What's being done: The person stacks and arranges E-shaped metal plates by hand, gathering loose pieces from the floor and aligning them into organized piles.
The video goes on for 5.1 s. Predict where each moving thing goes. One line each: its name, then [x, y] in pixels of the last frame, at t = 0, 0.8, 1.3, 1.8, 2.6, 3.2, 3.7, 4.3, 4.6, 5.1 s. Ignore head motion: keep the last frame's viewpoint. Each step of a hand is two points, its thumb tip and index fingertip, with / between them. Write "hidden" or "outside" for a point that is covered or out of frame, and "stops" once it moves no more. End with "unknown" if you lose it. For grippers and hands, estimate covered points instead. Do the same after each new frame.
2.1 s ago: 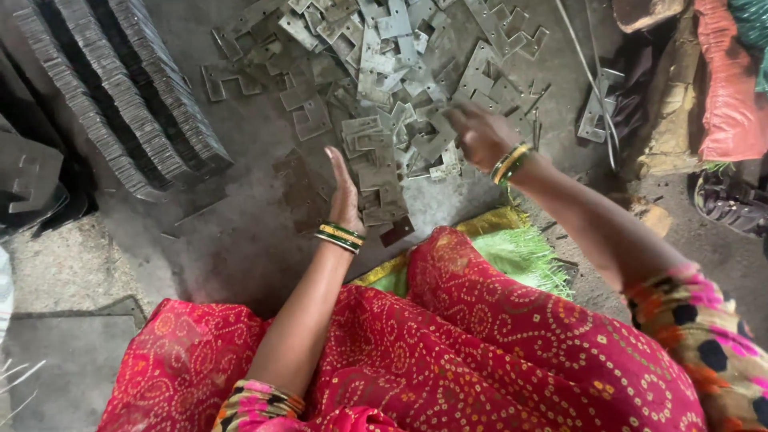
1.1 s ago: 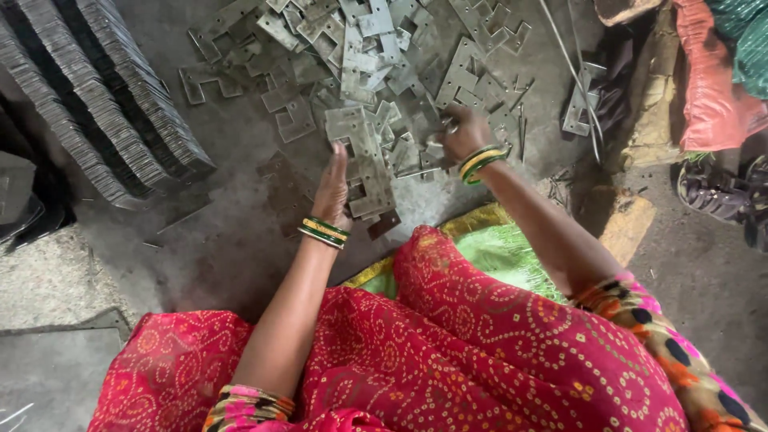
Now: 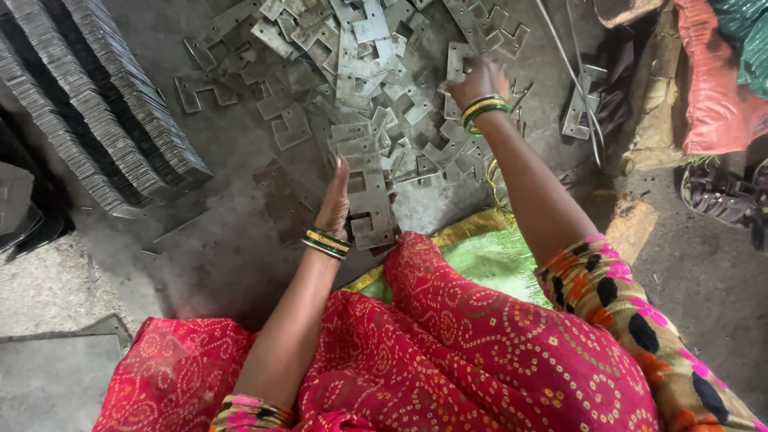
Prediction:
stack of E-shaped metal plates: [364, 188] [366, 185] [369, 185] [364, 180] [363, 177] [365, 177] [366, 176] [374, 186] [374, 195] [336, 195]
E-shaped metal plate: [458, 74] [463, 100] [455, 100] [459, 97] [362, 165] hidden hidden hidden hidden hidden
E-shaped metal plate: hidden hidden hidden [449, 161] [449, 161] [448, 164] [367, 172] hidden hidden hidden
E-shaped metal plate: [472, 22] [472, 22] [472, 22] [472, 22] [472, 22] [472, 22] [472, 22] [472, 22] [478, 1] [480, 50]
left hand: [340, 158]/[365, 153] [316, 160]/[311, 144] [321, 149]/[328, 136] [321, 150]/[321, 141] [318, 145]/[358, 136] [348, 163]/[358, 150] [339, 163]/[357, 154] [336, 153]/[361, 143] [336, 173]/[345, 163] [280, 157]/[334, 144]
right hand: [441, 86]/[471, 65] [446, 131]/[487, 96] [448, 133]/[452, 113] [463, 95]/[473, 91] [493, 140]/[477, 127] [457, 171]/[451, 146] [447, 122]/[455, 84] [443, 117]/[433, 85] [470, 24]/outside [472, 66]/[508, 28]

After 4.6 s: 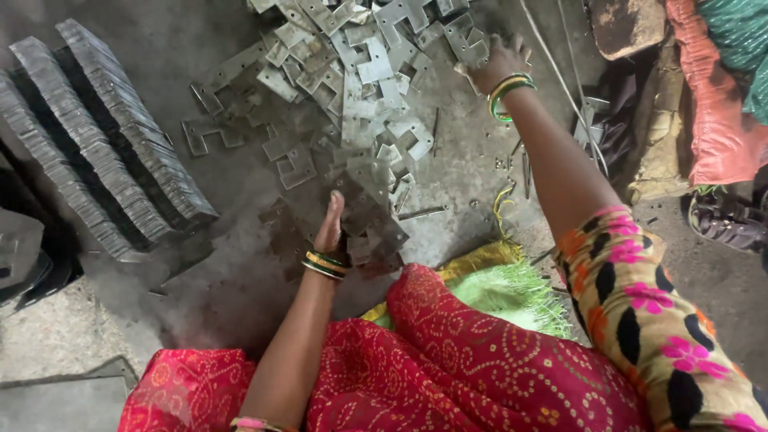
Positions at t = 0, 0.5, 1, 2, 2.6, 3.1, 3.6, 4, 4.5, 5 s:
stack of E-shaped metal plates: [368, 222] [335, 226] [301, 219] [331, 230] [370, 208] [403, 233] [389, 225] [391, 227] [336, 237] [92, 276]
E-shaped metal plate: [468, 46] [470, 89] [466, 105] [405, 188] hidden hidden hidden hidden hidden hidden
left hand: [332, 201]/[340, 191] [282, 190]/[333, 176] [273, 220]/[289, 190] [313, 217]/[315, 201] [381, 225]/[370, 191] [405, 223]/[374, 216] [333, 200]/[355, 168] [355, 204]/[355, 177] [80, 269]/[94, 259] [4, 302]/[22, 270]
right hand: [461, 66]/[497, 28] [463, 103]/[496, 69] [468, 107]/[477, 94] [428, 175]/[408, 170] [386, 233]/[398, 162] [406, 247]/[419, 197] [389, 242]/[421, 185] [392, 249]/[392, 207] [340, 260]/[340, 218] [138, 285]/[82, 259]

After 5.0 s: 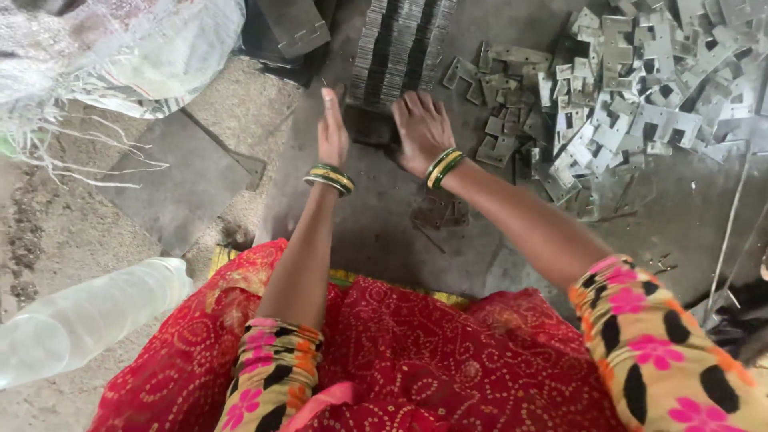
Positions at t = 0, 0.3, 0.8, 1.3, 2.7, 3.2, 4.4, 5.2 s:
stack of E-shaped metal plates: [372, 125] [382, 122] [386, 128] [384, 122] [394, 122] [374, 118] [390, 124] [390, 124]
left hand: [323, 97]/[323, 89] [348, 88]/[346, 80] [364, 89]/[358, 91] [349, 89]/[361, 91] [356, 92]/[355, 102] [355, 96]/[355, 98] [333, 90]/[339, 87] [332, 82]/[331, 72]
right hand: [397, 153]/[394, 110] [413, 134]/[403, 93] [385, 147]/[404, 85] [389, 125]/[405, 94] [450, 126]/[441, 133] [397, 100]/[402, 87] [424, 114]/[434, 109] [429, 138]/[425, 126]

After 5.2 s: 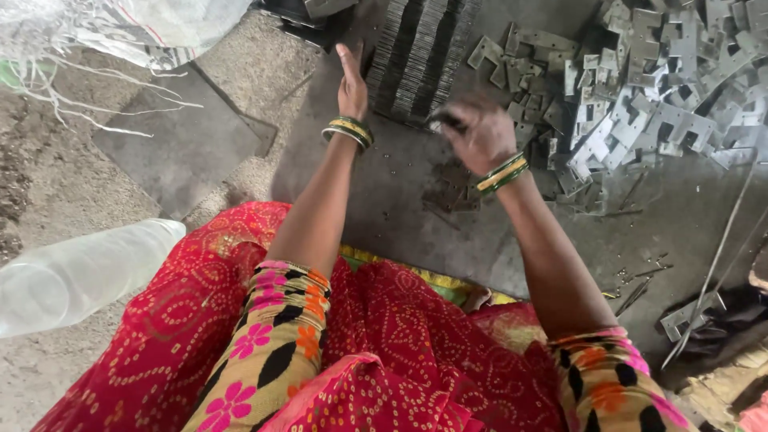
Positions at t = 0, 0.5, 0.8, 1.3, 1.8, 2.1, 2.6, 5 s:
long thin metal tongs: [726, 258] [726, 258] [726, 258] [726, 258] [726, 258] [726, 258] [723, 273] [707, 138]
left hand: [344, 52]/[342, 41] [331, 44]/[338, 32] [372, 64]/[364, 50] [369, 70]/[363, 52] [382, 79]/[365, 62] [406, 83]/[396, 37] [325, 19]/[325, 14] [296, 34]/[279, 19]
right hand: [443, 126]/[440, 113] [408, 124]/[391, 107] [392, 136]/[397, 84] [396, 142]/[396, 89] [570, 219]/[572, 183] [616, 222]/[627, 205] [637, 304]/[657, 302] [622, 155]/[659, 130]

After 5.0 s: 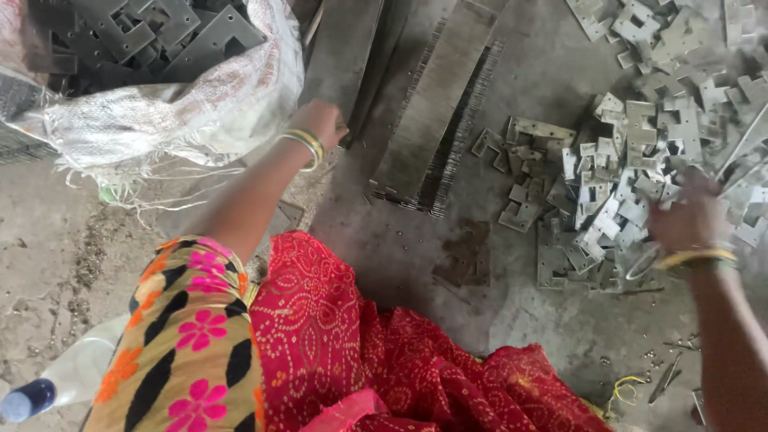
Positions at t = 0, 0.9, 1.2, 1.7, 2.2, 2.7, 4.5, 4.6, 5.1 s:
long thin metal tongs: [714, 186] [706, 169] [706, 169] [706, 169] [706, 169] [706, 169] [754, 303] outside outside
narrow metal strip: [437, 102] [452, 86] [451, 92] [451, 92] [446, 84] hidden hidden hidden hidden
wide metal sheet with bent ends: [342, 54] [360, 18] [364, 17] [366, 15] [386, 40] [427, 77] [450, 109] stops
left hand: [351, 132]/[338, 123] [379, 71]/[332, 10] [379, 66]/[328, 6] [395, 57]/outside [360, 4]/[350, 3] [422, 20]/[405, 13] [471, 189]/[475, 134] [483, 163]/[483, 111] [516, 149]/[520, 94]
right hand: [643, 203]/[676, 179] [416, 203]/[419, 195] [422, 204]/[421, 193] [426, 202]/[427, 195] [452, 192]/[444, 179] [401, 199]/[390, 166] [694, 300]/[724, 303] [692, 305]/[721, 303] outside

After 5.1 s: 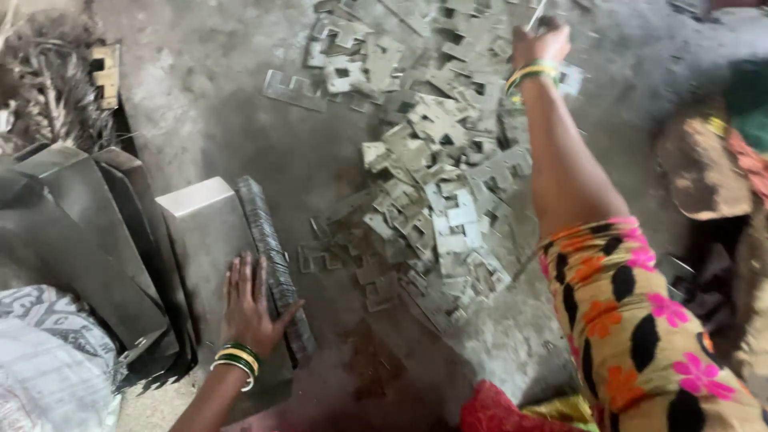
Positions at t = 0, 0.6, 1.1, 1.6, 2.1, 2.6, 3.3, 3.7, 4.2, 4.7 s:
long thin metal tongs: [539, 14] [479, 38] [478, 215] [443, 177] [405, 166] [570, 273] [564, 288] [622, 318] [645, 276] [645, 276]
left hand: [299, 301]/[258, 255] [301, 314]/[259, 265] [310, 313]/[269, 263] outside/[360, 358] [406, 418]/[349, 371] [454, 397]/[389, 354] [475, 401]/[404, 352] [455, 368]/[410, 335] [440, 243]/[447, 230] [425, 259]/[427, 241]
right hand: [518, 30]/[547, 21] [468, 54]/[472, 46] [510, 324]/[515, 299] [473, 252]/[479, 231] [432, 216]/[435, 201] [571, 306]/[575, 284] [556, 389]/[571, 353] [605, 374]/[626, 347] [469, 205]/[482, 181] [502, 203]/[500, 197]

